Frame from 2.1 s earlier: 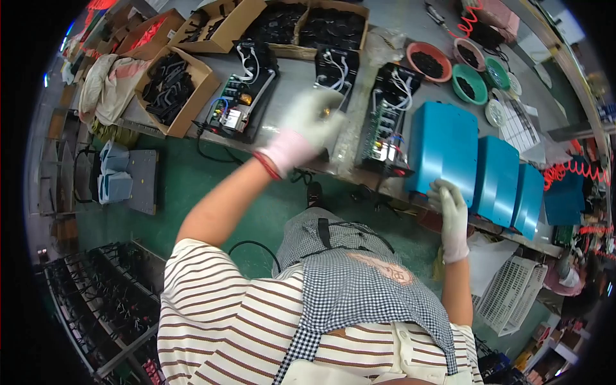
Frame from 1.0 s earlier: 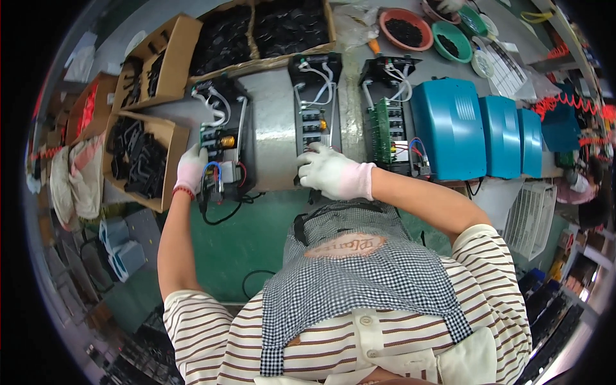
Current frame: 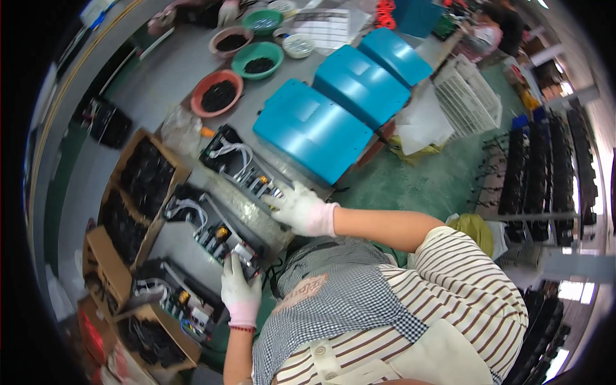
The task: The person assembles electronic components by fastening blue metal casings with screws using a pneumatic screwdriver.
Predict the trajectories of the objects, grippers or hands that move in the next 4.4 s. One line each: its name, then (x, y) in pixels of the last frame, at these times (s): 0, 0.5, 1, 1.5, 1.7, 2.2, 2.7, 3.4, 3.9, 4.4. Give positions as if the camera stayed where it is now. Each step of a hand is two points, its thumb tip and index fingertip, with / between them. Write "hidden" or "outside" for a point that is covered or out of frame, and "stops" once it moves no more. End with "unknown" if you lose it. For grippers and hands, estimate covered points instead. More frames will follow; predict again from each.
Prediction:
blue metal casing: hidden hidden hidden (418, 18) (418, 18) (418, 18) (412, 11) (421, 27) (472, 60) (426, 121)
left hand: (256, 276)/(234, 255) (255, 273)/(231, 254) (243, 284)/(222, 263) (335, 203)/(324, 173) (393, 156)/(394, 123) (403, 107)/(395, 82) (383, 98)/(372, 82) (381, 96)/(371, 80) (385, 91)/(379, 76) (377, 184)/(368, 174)
right hand: (292, 228)/(278, 212) (294, 222)/(290, 218) (285, 231)/(273, 221) (425, 201)/(422, 201) (419, 170)/(414, 168) (442, 85)/(444, 76) (422, 11)/(424, 0) (439, 38)/(436, 38) (500, 62)/(495, 62) (521, 114)/(511, 103)

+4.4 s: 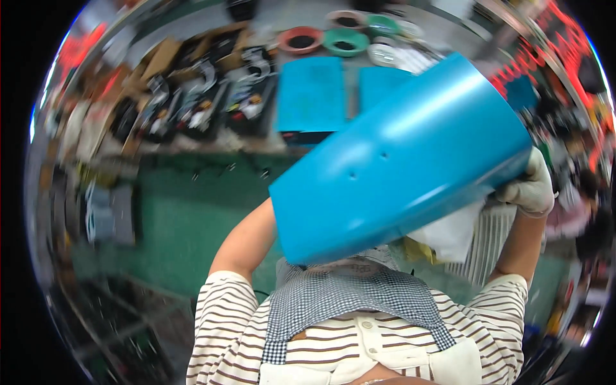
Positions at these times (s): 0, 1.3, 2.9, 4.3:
blue metal casing: (399, 164) (255, 87) (262, 100) (267, 106)
left hand: (298, 161)/(305, 154) (213, 114)/(217, 114) (160, 115)/(146, 108) (149, 72)/(149, 74)
right hand: (496, 196)/(489, 169) (270, 94)/(261, 100) (235, 91)/(244, 68) (237, 93)/(244, 71)

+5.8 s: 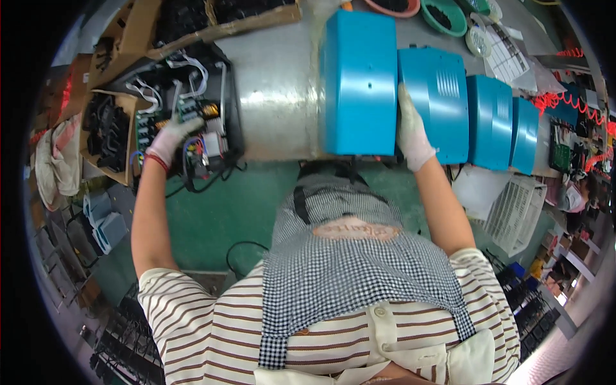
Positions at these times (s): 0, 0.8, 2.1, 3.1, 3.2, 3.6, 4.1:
blue metal casing: (360, 85) (359, 94) (352, 97) (349, 99) (334, 109) (347, 114) (346, 99)
left hand: (199, 120)/(195, 115) (319, 84)/(344, 91) (311, 99)/(325, 103) (307, 98)/(322, 98) (317, 124)/(313, 112) (301, 88)/(306, 95) (301, 87)/(304, 95)
right hand: (403, 90)/(386, 87) (398, 86)/(365, 85) (363, 101)/(349, 92) (363, 109)/(350, 101) (356, 111)/(344, 103) (372, 112)/(366, 105) (375, 100)/(370, 101)

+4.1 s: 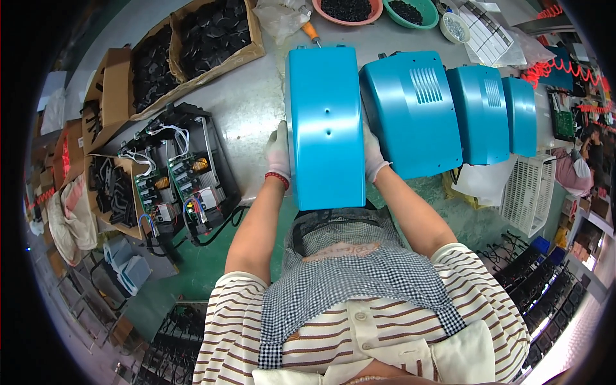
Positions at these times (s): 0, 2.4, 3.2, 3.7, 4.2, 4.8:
blue metal casing: (327, 125) (319, 134) (324, 121) (329, 130) (326, 124) (269, 133)
left hand: (280, 123)/(286, 129) (290, 131)/(294, 128) (293, 138)/(297, 128) (308, 152)/(300, 129) (298, 139)/(290, 119) (218, 132)/(220, 124)
right hand: (355, 122)/(352, 120) (351, 108)/(340, 114) (352, 103)/(336, 99) (351, 104)/(335, 111) (341, 114)/(338, 111) (306, 107)/(315, 108)

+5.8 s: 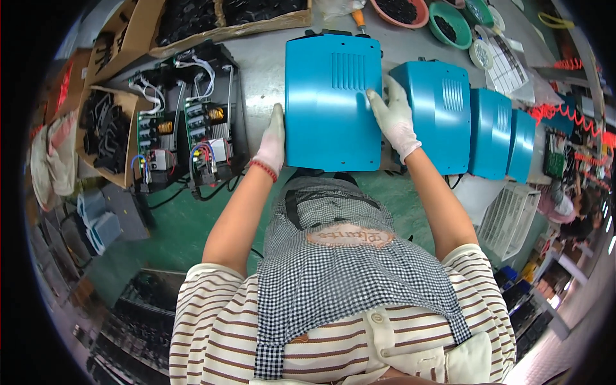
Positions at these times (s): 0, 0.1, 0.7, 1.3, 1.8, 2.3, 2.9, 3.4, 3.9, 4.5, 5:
left hand: (280, 106)/(284, 112) (274, 145)/(280, 141) (305, 142)/(319, 144) (288, 153)/(303, 158) (299, 160)/(287, 128) (297, 121)/(284, 111) (307, 119)/(281, 94) (433, 191)/(444, 161) (478, 209)/(495, 188) (489, 169)/(501, 147) (502, 176)/(505, 154)
right hand: (370, 93)/(388, 77) (353, 78)/(371, 55) (304, 53)/(307, 33) (337, 40)/(346, 21) (379, 138)/(376, 136) (368, 125)/(381, 112) (390, 181)/(392, 173) (427, 206)/(422, 198) (488, 209)/(482, 204) (544, 175)/(543, 174) (565, 121)/(576, 124)

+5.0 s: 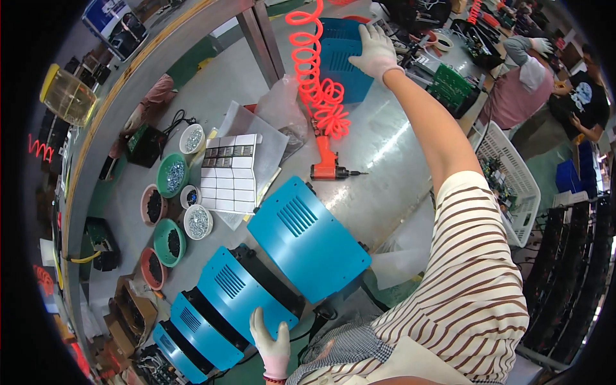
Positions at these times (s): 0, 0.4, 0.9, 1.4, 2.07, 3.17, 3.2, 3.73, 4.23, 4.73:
blue metal casing: (342, 60) (373, 65) (474, 190) (387, 361) outside outside (226, 380) (194, 370) outside hidden
cardboard box full of black handles: (153, 380) (153, 380) (153, 380) (153, 380) (153, 380) (153, 380) (153, 380) (153, 380) (163, 363) (168, 371)
left hand: (283, 328)/(259, 311) (290, 319)/(270, 301) (305, 327)/(294, 304) (330, 377)/(324, 357) outside outside outside outside (164, 383)/(175, 384) outside
right hand: (354, 57)/(364, 28) (364, 92)/(371, 90) (469, 209)/(477, 211) outside outside outside outside outside (155, 384)/outside unknown

